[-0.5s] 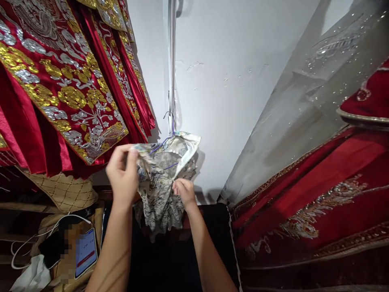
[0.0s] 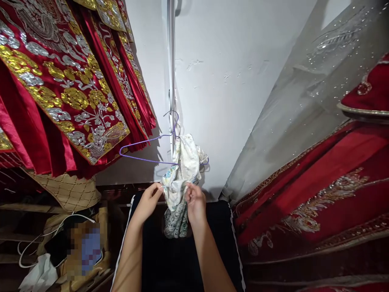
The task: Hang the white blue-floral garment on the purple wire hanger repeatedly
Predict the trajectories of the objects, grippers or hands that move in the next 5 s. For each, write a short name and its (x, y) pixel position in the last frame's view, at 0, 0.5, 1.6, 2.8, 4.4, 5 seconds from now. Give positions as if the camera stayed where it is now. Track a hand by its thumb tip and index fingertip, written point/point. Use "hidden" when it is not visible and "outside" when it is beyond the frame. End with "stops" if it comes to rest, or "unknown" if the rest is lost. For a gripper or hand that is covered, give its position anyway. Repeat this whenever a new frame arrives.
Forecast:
white blue-floral garment: (181, 182) (192, 213) (172, 193) (158, 195) (176, 184) (192, 175)
purple wire hanger: (163, 149) (163, 149) (163, 149) (163, 149) (175, 143) (179, 130)
left hand: (166, 190)/(164, 197) (196, 190)/(200, 196) (169, 197)/(170, 194) (124, 157)/(128, 152) (139, 150)/(136, 158) (153, 146)/(159, 141)
right hand: (193, 185)/(189, 187) (201, 190)/(198, 194) (176, 157)/(174, 149) (185, 174)/(184, 177) unknown

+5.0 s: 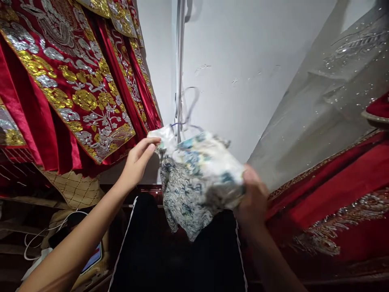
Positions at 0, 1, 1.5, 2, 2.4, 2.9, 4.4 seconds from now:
white blue-floral garment: (194, 180) (168, 191) (180, 184) (182, 180) (176, 184) (178, 176) (176, 190)
purple wire hanger: (182, 134) (160, 152) (176, 153) stops
left hand: (156, 148)/(162, 143) (137, 157)/(136, 150) (185, 194)/(184, 192) (177, 205)/(179, 207) (190, 219)/(193, 233) (185, 209)/(175, 190) (171, 153)/(171, 152)
right hand: (241, 176)/(225, 171) (208, 144)/(201, 146) (226, 149)/(218, 149) (195, 192)/(198, 180) (212, 204)/(214, 196) (182, 213)/(181, 215) (181, 156)/(178, 151)

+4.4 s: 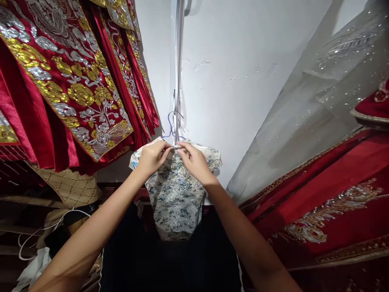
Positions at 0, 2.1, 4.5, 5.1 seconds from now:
white blue-floral garment: (176, 187) (176, 218) (177, 180) (129, 219)
purple wire hanger: (173, 140) (173, 140) (168, 138) (140, 171)
left hand: (170, 150)/(171, 150) (174, 190)/(181, 187) (146, 145)/(146, 149) (168, 144)/(173, 159)

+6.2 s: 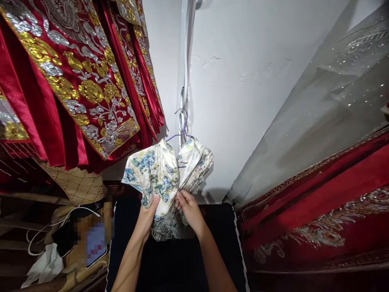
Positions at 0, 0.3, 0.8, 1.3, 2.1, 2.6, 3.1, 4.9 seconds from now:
white blue-floral garment: (167, 182) (170, 182) (185, 176) (181, 180) (189, 184) (206, 200) (182, 197) (192, 190)
purple wire hanger: (181, 148) (181, 148) (181, 148) (181, 148) (181, 148) (181, 148) (181, 148) (187, 142)
left hand: (160, 196)/(156, 188) (153, 199)/(143, 194) (184, 207)/(184, 210) (179, 175)/(178, 164) (164, 189)/(162, 191) (197, 190)/(200, 191) (166, 193)/(163, 198) (165, 148)/(164, 145)
right hand: (177, 194)/(176, 204) (185, 196)/(186, 206) (188, 190)/(187, 199) (188, 155)/(187, 163) (186, 203)/(188, 214) (200, 196)/(185, 196) (195, 156)/(193, 152) (203, 159)/(197, 160)

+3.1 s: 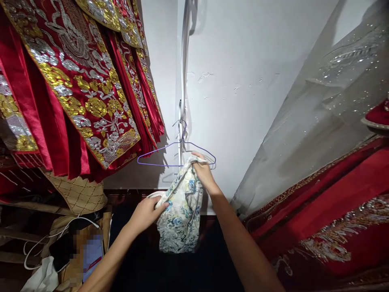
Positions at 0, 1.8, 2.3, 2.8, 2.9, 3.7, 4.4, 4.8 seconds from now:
white blue-floral garment: (181, 207) (190, 199) (184, 190) (204, 215) (187, 222) (184, 188) (186, 190) (177, 183)
purple wire hanger: (177, 154) (183, 152) (185, 148) (187, 155) (176, 175) (179, 142) (184, 159) (178, 156)
left hand: (165, 202)/(162, 208) (164, 157)/(163, 154) (169, 167)/(170, 161) (178, 166)/(186, 163) (187, 196)/(193, 183) (160, 160)/(161, 151) (178, 183)/(181, 190) (175, 209)/(177, 215)
right hand: (193, 165)/(191, 160) (200, 168)/(195, 169) (204, 169)/(203, 173) (209, 241)/(198, 211) (202, 275)/(193, 242) (227, 139)/(223, 142) (231, 164)/(227, 163) (190, 208)/(188, 214)

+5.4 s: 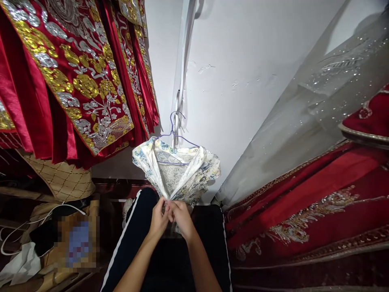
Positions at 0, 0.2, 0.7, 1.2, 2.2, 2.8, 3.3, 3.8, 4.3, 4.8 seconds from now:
white blue-floral garment: (176, 172) (175, 178) (169, 183) (166, 174) (177, 213) (168, 201) (167, 187) (179, 180) (180, 176) (178, 189)
purple wire hanger: (174, 148) (174, 148) (174, 148) (174, 148) (174, 148) (174, 148) (192, 139) (187, 134) (181, 121) (181, 133)
left hand: (173, 208)/(172, 206) (175, 208)/(173, 213) (169, 160)/(170, 154) (123, 166)/(123, 173) (169, 205)/(170, 212) (155, 212)/(143, 222) (146, 164)/(148, 165) (143, 153)/(150, 147) (144, 137)/(139, 141) (142, 148)/(145, 150)
right hand: (169, 200)/(168, 212) (178, 163)/(178, 169) (175, 152)/(173, 162) (166, 184)/(164, 194) (180, 194)/(182, 191) (185, 169)/(186, 171) (189, 172)/(194, 175) (213, 161)/(210, 146) (221, 151)/(211, 157) (224, 158)/(210, 160)

